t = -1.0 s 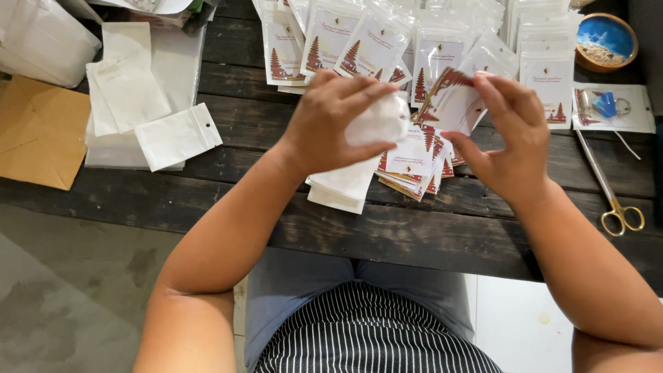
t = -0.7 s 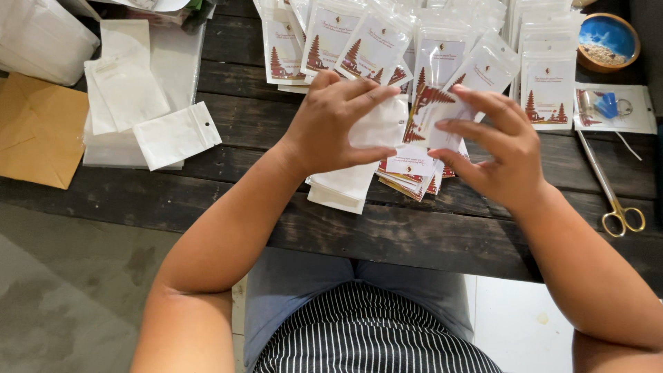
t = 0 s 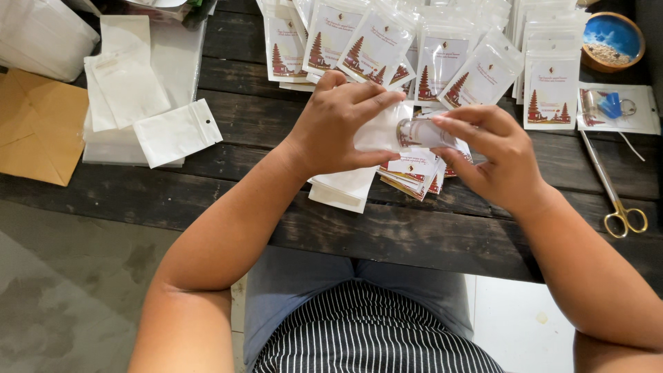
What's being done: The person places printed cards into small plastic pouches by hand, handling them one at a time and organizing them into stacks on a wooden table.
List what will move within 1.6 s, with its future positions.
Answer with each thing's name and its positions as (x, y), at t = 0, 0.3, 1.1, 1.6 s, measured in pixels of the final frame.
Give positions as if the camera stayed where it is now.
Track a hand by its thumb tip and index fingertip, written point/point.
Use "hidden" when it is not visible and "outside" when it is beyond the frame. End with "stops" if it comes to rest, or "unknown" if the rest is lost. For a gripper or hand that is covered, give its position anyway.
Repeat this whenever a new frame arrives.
small white plastic pouch: (379, 126) (390, 140) (392, 134) (394, 135)
printed card with red temple design: (429, 132) (422, 140) (411, 135) (398, 136)
left hand: (398, 159)/(402, 96) (406, 166)/(411, 111) (412, 164)/(415, 99) (415, 165)/(415, 98)
right hand: (438, 149)/(439, 120) (423, 155)/(424, 133) (448, 134)/(455, 127) (436, 139)/(430, 129)

